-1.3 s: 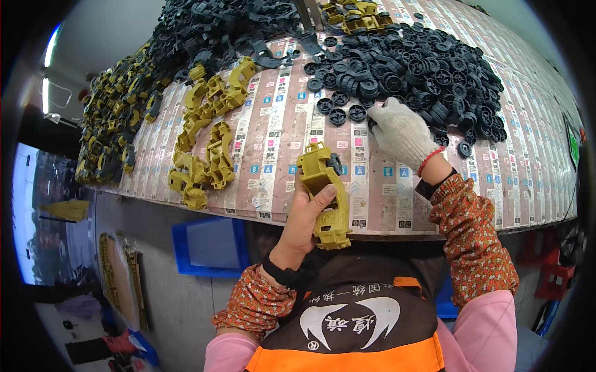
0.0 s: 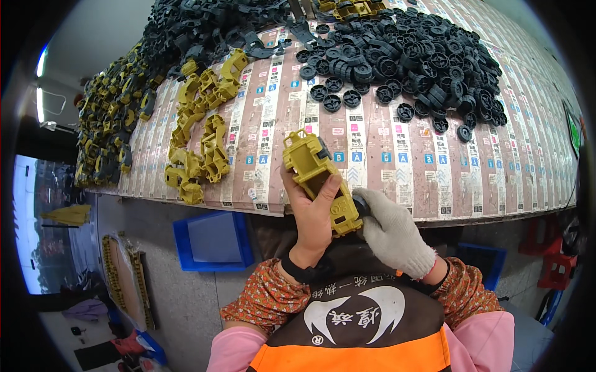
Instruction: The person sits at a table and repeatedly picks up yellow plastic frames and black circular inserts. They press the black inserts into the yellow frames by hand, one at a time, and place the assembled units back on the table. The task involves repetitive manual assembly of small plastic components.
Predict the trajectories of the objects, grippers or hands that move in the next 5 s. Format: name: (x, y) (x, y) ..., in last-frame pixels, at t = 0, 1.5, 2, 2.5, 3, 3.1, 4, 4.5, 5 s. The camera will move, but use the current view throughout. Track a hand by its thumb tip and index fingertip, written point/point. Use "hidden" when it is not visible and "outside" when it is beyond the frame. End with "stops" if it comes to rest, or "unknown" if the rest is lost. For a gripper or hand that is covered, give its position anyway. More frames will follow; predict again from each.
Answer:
yellow plastic toy car frame: (322, 184) (339, 182) (336, 197) (355, 207) (367, 216) (369, 216) (339, 192) (337, 194) (343, 166)
black plastic wheel: (323, 149) (338, 211) hidden hidden hidden hidden hidden hidden hidden
black plastic wheel: (360, 206) (312, 155) (325, 166) (339, 177) (358, 185) (360, 185) (328, 175) (307, 169) (293, 156)
black plastic wheel: (405, 113) (405, 113) (403, 121) (380, 168) (394, 193) (395, 193) (344, 147) (342, 151) hidden
black plastic wheel: hidden hidden hidden hidden hidden hidden (379, 198) (375, 215) hidden
left hand: (335, 175)/(307, 154) (319, 159)/(329, 145) (332, 166)/(339, 159) (368, 193)/(346, 158) (385, 215)/(367, 165) (388, 215)/(371, 166) (338, 162)/(334, 148) (346, 175)/(309, 141) (344, 161)/(285, 128)
right hand: (369, 218)/(360, 190) (389, 183)/(391, 178) (409, 120)/(413, 113) (384, 179)/(381, 160) (401, 196)/(394, 182) (402, 195)/(396, 183) (387, 203)/(386, 185) (383, 228)/(379, 209) (347, 225)/(352, 180)

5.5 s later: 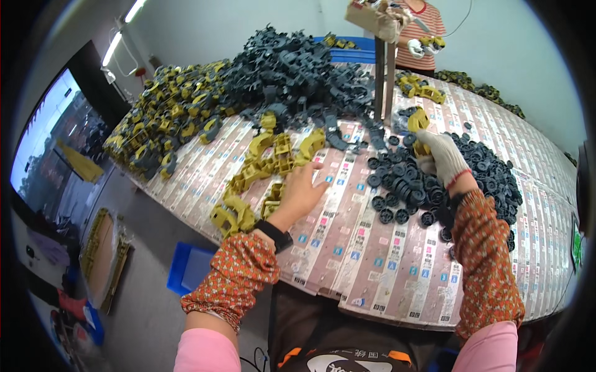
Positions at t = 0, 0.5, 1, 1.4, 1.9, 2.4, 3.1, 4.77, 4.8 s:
yellow plastic toy car frame: (420, 130) (425, 108) stops
yellow plastic toy car frame: (310, 146) (313, 143) (326, 150) (372, 255) (384, 299) (384, 307) (397, 317) (398, 297) (397, 297)
black plastic wheel: (463, 253) (463, 253) (460, 252) (455, 265) (416, 268) (415, 280) hidden (415, 270) (415, 270)
left hand: (330, 184)/(323, 165) (311, 160)/(306, 136) (327, 151)/(327, 143) (369, 256)/(381, 228) (390, 291)/(392, 279) (392, 300)/(392, 283) (397, 321)/(400, 293) (404, 298)/(400, 275) (406, 297)/(402, 274)
right hand: (425, 131)/(425, 143) (477, 178)/(475, 169) (464, 257)/(470, 250) (452, 268)/(460, 254) (415, 276)/(416, 262) (414, 288)/(417, 271) (420, 311)/(422, 295) (403, 331)/(403, 310) (403, 331)/(402, 310)

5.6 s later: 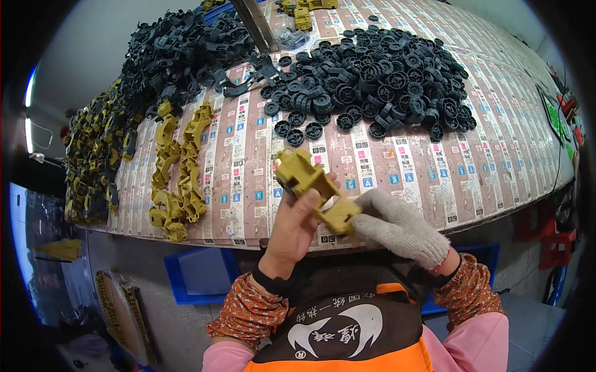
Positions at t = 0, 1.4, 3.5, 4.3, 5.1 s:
yellow plastic toy car frame: (317, 192) (336, 225) (308, 207) (321, 208) (302, 14)
black plastic wheel: (284, 184) (319, 205) (274, 191) (283, 208) hidden
black plastic wheel: hidden (355, 195) (308, 173) hidden hidden
black plastic wheel: (436, 134) (436, 134) (339, 230) hidden hidden
left hand: (311, 194)/(314, 169) (346, 219)/(324, 186) (308, 194)/(284, 170) (330, 212)/(267, 181) (210, 138)/(195, 121)
right hand: (366, 209)/(368, 197) (359, 206)/(359, 192) (348, 238)/(343, 218) (346, 249)/(336, 220) (307, 11)/(318, 12)

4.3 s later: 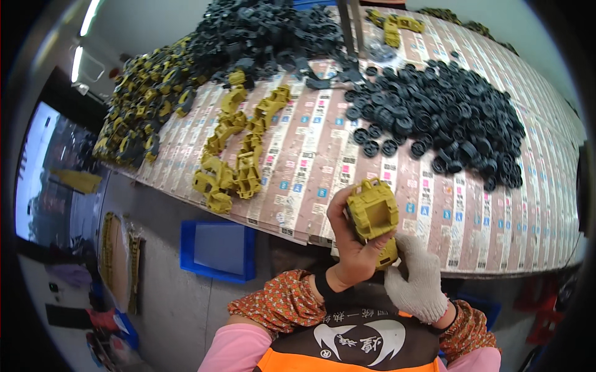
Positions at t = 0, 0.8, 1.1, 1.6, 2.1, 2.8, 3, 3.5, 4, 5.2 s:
yellow plastic toy car frame: (375, 221) (394, 30) (394, 39) stops
yellow plastic toy car frame: (268, 109) (272, 105) (281, 114) (324, 128) (351, 213) (370, 240) (375, 242) (370, 224) (357, 220) (380, 232)
black plastic wheel: hidden hidden hidden (415, 148) (392, 185) (388, 219) (396, 225) (389, 199) (368, 188) hidden
black plastic wheel: hidden hidden hidden hidden (425, 142) (425, 142) (425, 142) (425, 142) (411, 208) hidden
left hand: (395, 229)/(346, 183) (277, 121)/(265, 100) (282, 125)/(276, 103) (308, 129)/(336, 114) (350, 203)/(360, 201) (366, 238)/(368, 216) (372, 243)/(375, 219) (375, 227)/(373, 204) (365, 216)/(363, 200) (385, 242)/(366, 217)
right hand: (392, 266)/(392, 237) (407, 32)/(413, 35) (434, 96)/(431, 89) (424, 149)/(426, 145) (394, 190)/(394, 178) (394, 230)/(395, 217) (399, 231)/(401, 225) (443, 167)/(438, 160) (412, 213)/(417, 203) (389, 267)/(384, 247)

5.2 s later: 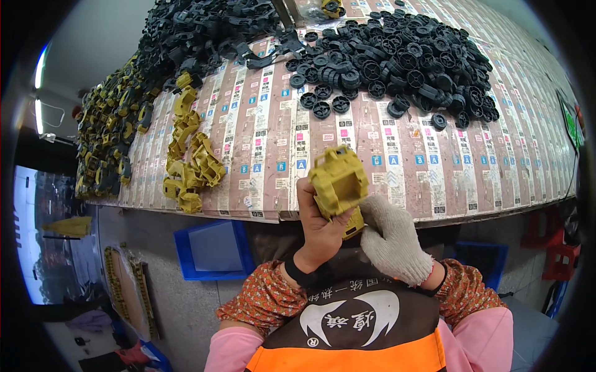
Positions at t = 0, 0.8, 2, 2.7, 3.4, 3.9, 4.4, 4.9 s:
yellow plastic toy car frame: (341, 191) (354, 178) (343, 204) (352, 207) (325, 186) (316, 177) (318, 179) (332, 154)
black plastic wheel: hidden (318, 177) hidden (342, 176) hidden hidden (282, 150) (267, 138)
black plastic wheel: hidden hidden (374, 165) (376, 181) (331, 146) (310, 133) (312, 134) hidden
black plastic wheel: hidden hidden (385, 106) (385, 106) (381, 107) (345, 197) (348, 193) hidden
left hand: (352, 201)/(326, 179) (331, 178)/(327, 143) (342, 179)/(354, 172) (367, 200)/(338, 155) (316, 159)/(317, 149) (298, 152)/(309, 145) (315, 159)/(285, 133) (317, 145)/(263, 117)
right hand: (367, 227)/(356, 207) (383, 192)/(383, 188) (379, 169)/(376, 154) (380, 187)/(376, 170) (377, 109)/(383, 100) (354, 197)/(345, 184) (358, 202)/(350, 188) (332, 208)/(340, 171)

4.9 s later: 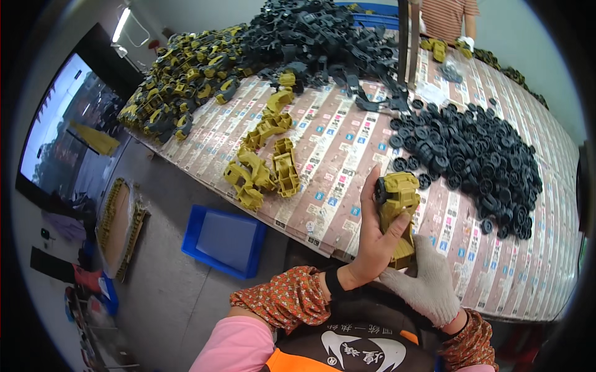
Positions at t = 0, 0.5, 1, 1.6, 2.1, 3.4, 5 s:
yellow plastic toy car frame: (399, 218) (453, 96) (450, 83) (450, 83) (450, 83) hidden hidden
yellow plastic toy car frame: (277, 103) (277, 103) (285, 103) (348, 135) (359, 212) (395, 268) (377, 235)
black plastic wheel: (424, 181) (424, 181) (424, 181) (424, 181) (424, 196) (416, 260) (388, 206)
left hand: (411, 214)/(376, 167) (296, 123)/(293, 115) (287, 113)/(274, 101) (322, 144)/(341, 114) (358, 211)/(372, 201) (402, 269)/(398, 236) (381, 222)/(376, 211)
right hand: (393, 267)/(409, 239) (454, 93)/(451, 102) (457, 151)/(453, 144) (449, 194)/(447, 187) (430, 195)/(432, 186) (414, 266)/(418, 256) (402, 275)/(404, 257)

